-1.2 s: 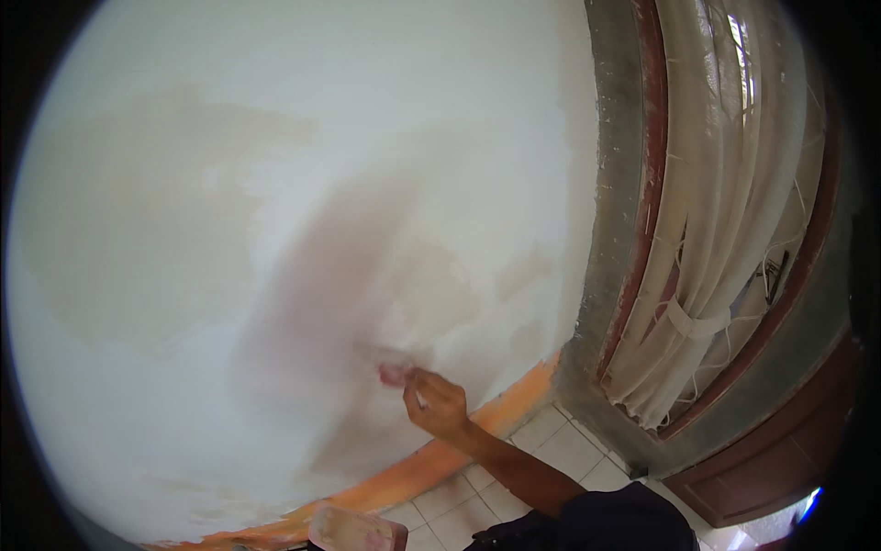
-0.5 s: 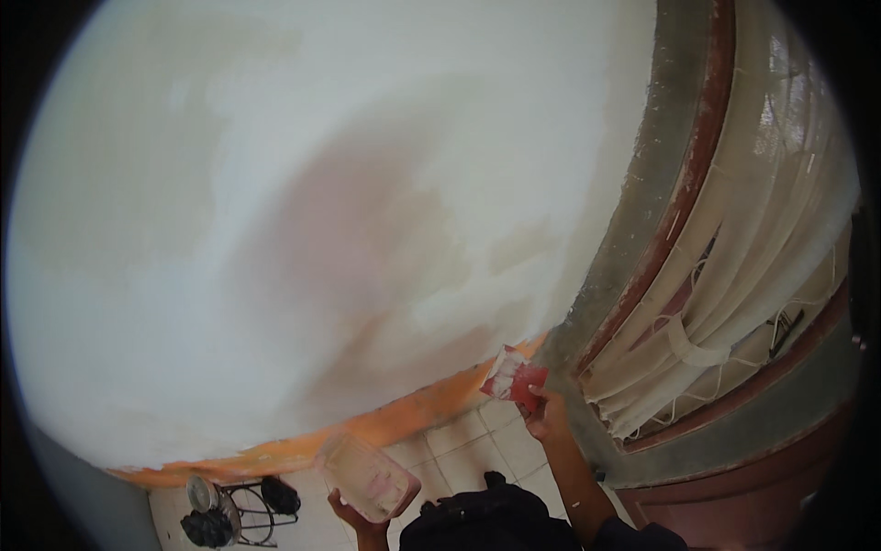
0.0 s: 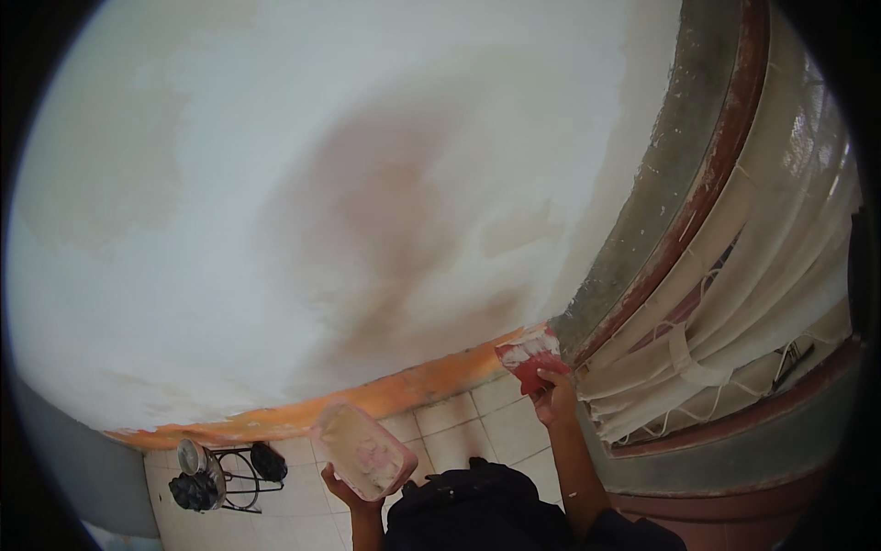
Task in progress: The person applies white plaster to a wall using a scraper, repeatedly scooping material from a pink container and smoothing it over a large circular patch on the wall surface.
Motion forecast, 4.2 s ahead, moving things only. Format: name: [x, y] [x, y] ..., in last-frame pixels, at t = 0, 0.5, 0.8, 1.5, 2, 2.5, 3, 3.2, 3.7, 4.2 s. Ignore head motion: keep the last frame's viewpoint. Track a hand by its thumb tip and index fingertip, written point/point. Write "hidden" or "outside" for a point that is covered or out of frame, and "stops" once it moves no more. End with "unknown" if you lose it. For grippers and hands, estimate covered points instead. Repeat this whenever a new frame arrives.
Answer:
red plastic scraper: [531, 358] [561, 364] [557, 351] [447, 408] [428, 419] [416, 421] [416, 424] [424, 427] [458, 408] [458, 394]
pink plastic container: [362, 450] [405, 428] [443, 413] [431, 405] [426, 411] [418, 410] [423, 417] [430, 419] [427, 426] [420, 415]
left hand: [325, 461]/[346, 434] [368, 439]/[395, 412] [410, 424]/[433, 403] [405, 428]/[424, 397] [395, 430]/[414, 392] [387, 425]/[403, 390] [390, 428]/[405, 397] [396, 428]/[410, 397] [391, 430]/[409, 404] [384, 416]/[411, 401]
right hand: [540, 372]/[542, 358] [580, 365]/[577, 354] [577, 346]/[569, 339] [462, 410]/[469, 405] [437, 422]/[448, 420] [418, 430]/[426, 426] [424, 425]/[430, 423] [432, 424]/[435, 422] [477, 401]/[474, 399] [470, 403]/[472, 393]

